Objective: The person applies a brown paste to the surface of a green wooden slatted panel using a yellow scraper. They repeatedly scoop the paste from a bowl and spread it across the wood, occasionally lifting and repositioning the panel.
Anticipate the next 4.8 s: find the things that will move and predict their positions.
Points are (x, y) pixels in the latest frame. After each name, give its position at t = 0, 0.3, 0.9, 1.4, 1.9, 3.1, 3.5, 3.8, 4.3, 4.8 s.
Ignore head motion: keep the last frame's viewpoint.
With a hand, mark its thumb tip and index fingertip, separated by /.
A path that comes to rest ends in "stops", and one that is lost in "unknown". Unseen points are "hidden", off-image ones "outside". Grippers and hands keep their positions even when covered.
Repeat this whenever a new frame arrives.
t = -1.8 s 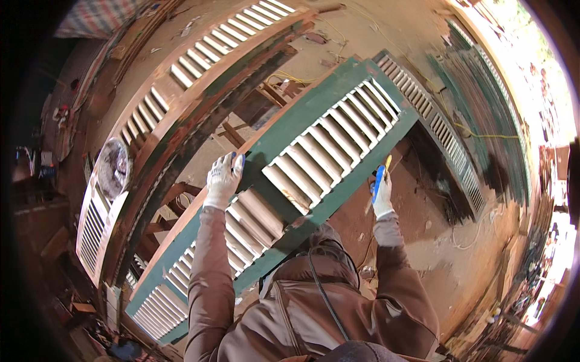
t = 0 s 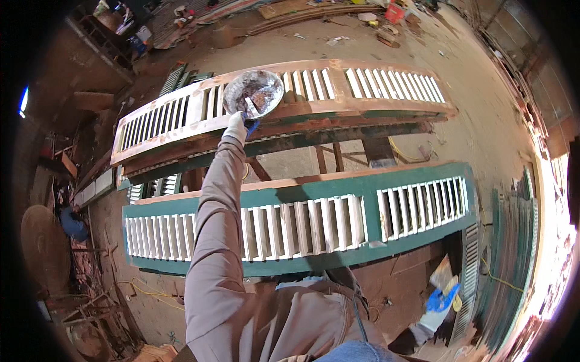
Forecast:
metal bowl of brown paste: (254, 95) (320, 127) (452, 200) (470, 205) (429, 199) (406, 203) (399, 204) (403, 204) (405, 205) (408, 211)
yellow-handled scraper: (449, 288) (434, 228) (451, 199) (480, 215) (472, 197) (481, 186) (477, 196) (487, 216) (482, 237) (486, 227)
left hand: (246, 109)/(253, 110) (294, 146)/(296, 137) (421, 225)/(408, 192) (440, 222)/(431, 202) (385, 227)/(389, 225) (368, 235)/(371, 232) (361, 235)/(364, 232) (364, 235)/(368, 232) (365, 235)/(369, 230) (370, 242)/(370, 237)
right hand: (458, 296)/(451, 282) (425, 226)/(432, 215) (441, 203)/(441, 205) (479, 213)/(475, 208) (473, 192)/(472, 183) (480, 187)/(478, 180) (478, 196)/(475, 190) (486, 213)/(485, 206) (484, 229)/(478, 224) (483, 225)/(480, 220)

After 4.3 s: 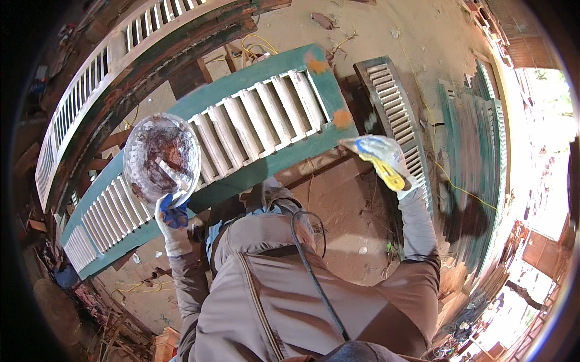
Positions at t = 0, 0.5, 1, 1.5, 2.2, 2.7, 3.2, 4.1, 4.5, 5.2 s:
metal bowl of brown paste: (162, 161) (155, 172) (127, 247) (134, 276) (98, 226) (110, 224) (115, 222) (124, 229) (127, 235) (128, 237)
yellow-handled scraper: (373, 161) (378, 144) (378, 163) (229, 196) (185, 227) (188, 219) (148, 132) (141, 123) (141, 124) (127, 116)
left hand: (161, 202)/(168, 193) (159, 212)/(163, 204) (144, 272)/(139, 259) (149, 291)/(145, 281) (115, 249)/(113, 242) (128, 248)/(126, 242) (132, 248)/(129, 238) (143, 258)/(138, 256) (141, 261)/(135, 263) (140, 258)/(133, 266)
right hand: (374, 147)/(363, 139) (370, 140)/(362, 133) (372, 162)/(365, 152) (219, 202)/(215, 187) (190, 224)/(179, 211) (186, 216)/(178, 204) (151, 142)/(138, 142) (146, 122)/(138, 143) (143, 116)/(146, 136) (132, 117)/(126, 132)

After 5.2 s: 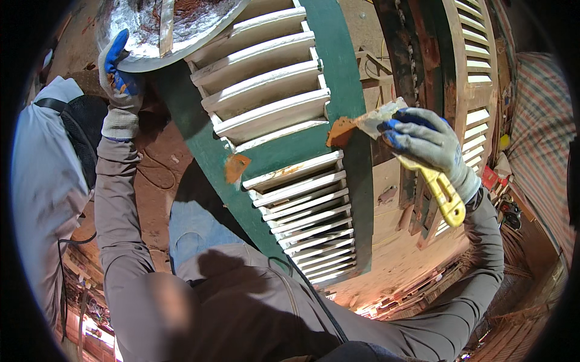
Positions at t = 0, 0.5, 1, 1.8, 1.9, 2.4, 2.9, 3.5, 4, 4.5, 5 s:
metal bowl of brown paste: (172, 16) (172, 15) (170, 18) (164, 23) (163, 25) (168, 20) (170, 24) (187, 2) outside outside hidden
yellow-handled scraper: (410, 158) (394, 171) (396, 159) (372, 104) (369, 100) (378, 113) (408, 149) (406, 172) (428, 138) outside hidden
left hand: (129, 54)/(115, 38) (125, 53)/(117, 37) (129, 54)/(116, 38) (124, 51)/(114, 37) (124, 50)/(116, 34) (128, 50)/(117, 34) (131, 50)/(121, 33) (128, 62)/(127, 32) (132, 44)/(144, 28) outside unknown
right hand: (399, 151)/(389, 138) (378, 159)/(366, 145) (381, 146)/(371, 135) (368, 128)/(368, 100) (365, 124)/(368, 100) (369, 132)/(370, 106) (394, 137)/(387, 117) (394, 156)/(389, 140) (412, 136)/(411, 116) outside unknown

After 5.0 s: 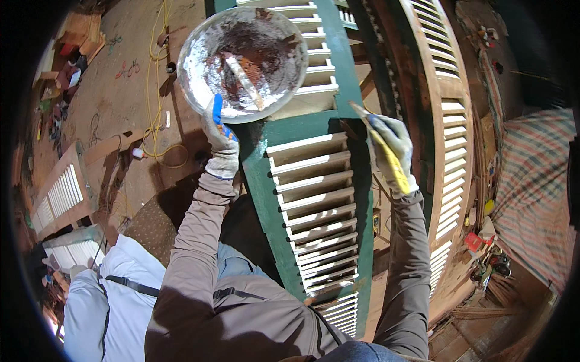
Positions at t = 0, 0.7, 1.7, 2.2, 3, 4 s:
metal bowl of brown paste: (242, 65) (232, 53) (201, 10) outside outside outside
yellow-handled scraper: (379, 143) (357, 170) (354, 198) (319, 226) (310, 212) (213, 117)
left hand: (215, 113)/(213, 96) (225, 95)/(223, 83) (165, 35)/(179, 27) outside outside outside
right hand: (377, 135)/(374, 120) (350, 177)/(353, 159) (351, 198)/(357, 189) (318, 224)/(325, 215) (296, 205)/(311, 196) (217, 130)/(237, 133)

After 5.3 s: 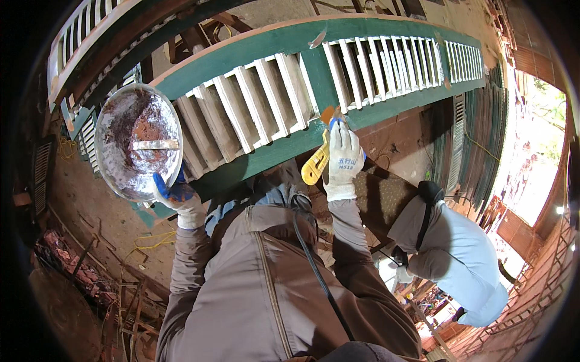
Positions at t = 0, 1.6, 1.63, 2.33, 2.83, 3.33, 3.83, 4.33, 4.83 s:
metal bowl of brown paste: (139, 142) (121, 257) (125, 260) (113, 240) (78, 205) (86, 199) (63, 176) (70, 182) (65, 178)
yellow-handled scraper: (322, 149) (234, 193) (227, 197) (187, 182) (163, 232) (159, 231) (165, 236) (154, 232) (127, 169)
left hand: (166, 186)/(153, 171) (139, 275)/(132, 262) (142, 278)/(135, 265) (127, 260)/(122, 246) (85, 232)/(85, 221) (88, 227)/(90, 212) (64, 207)/(64, 199) (69, 208)/(72, 200) (65, 205)/(67, 197)
right hand: (334, 138)/(337, 123) (219, 191)/(209, 179) (213, 197)/(200, 186) (174, 188)/(168, 169) (158, 224)/(153, 212) (162, 221)/(157, 208) (162, 228)/(161, 216) (151, 224)/(144, 211) (132, 162)/(131, 152)

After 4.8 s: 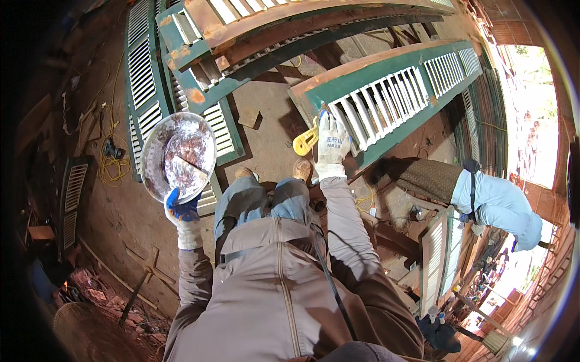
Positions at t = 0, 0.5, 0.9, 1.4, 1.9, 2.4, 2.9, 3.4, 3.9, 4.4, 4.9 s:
metal bowl of brown paste: (179, 158) (172, 154) (174, 150) (182, 146) (186, 142) (241, 96) (346, 65) (333, 77) (333, 83) stops
yellow-handled scraper: (313, 133) (308, 145) (324, 136) (316, 151) (322, 143) (373, 154) (446, 124) (414, 74) (422, 84) (419, 78) (415, 91)
left hand: (173, 194)/(175, 185) (167, 191)/(169, 182) (165, 188)/(167, 180) (173, 183)/(175, 174) (173, 179)/(176, 170) (219, 134)/(226, 126) (319, 76)/(325, 79) (310, 94)/(307, 83) (309, 105)/(309, 94) (309, 105)/(303, 91) (312, 109)/(313, 95)
right hand: (325, 125)/(326, 115) (319, 138)/(317, 125) (327, 129)/(332, 116) (319, 143)/(316, 128) (320, 139)/(321, 126) (364, 145)/(363, 138) (440, 114)/(441, 109) (417, 74)/(419, 67) (422, 84)/(423, 78) (417, 76)/(417, 69) (418, 88)/(418, 84)

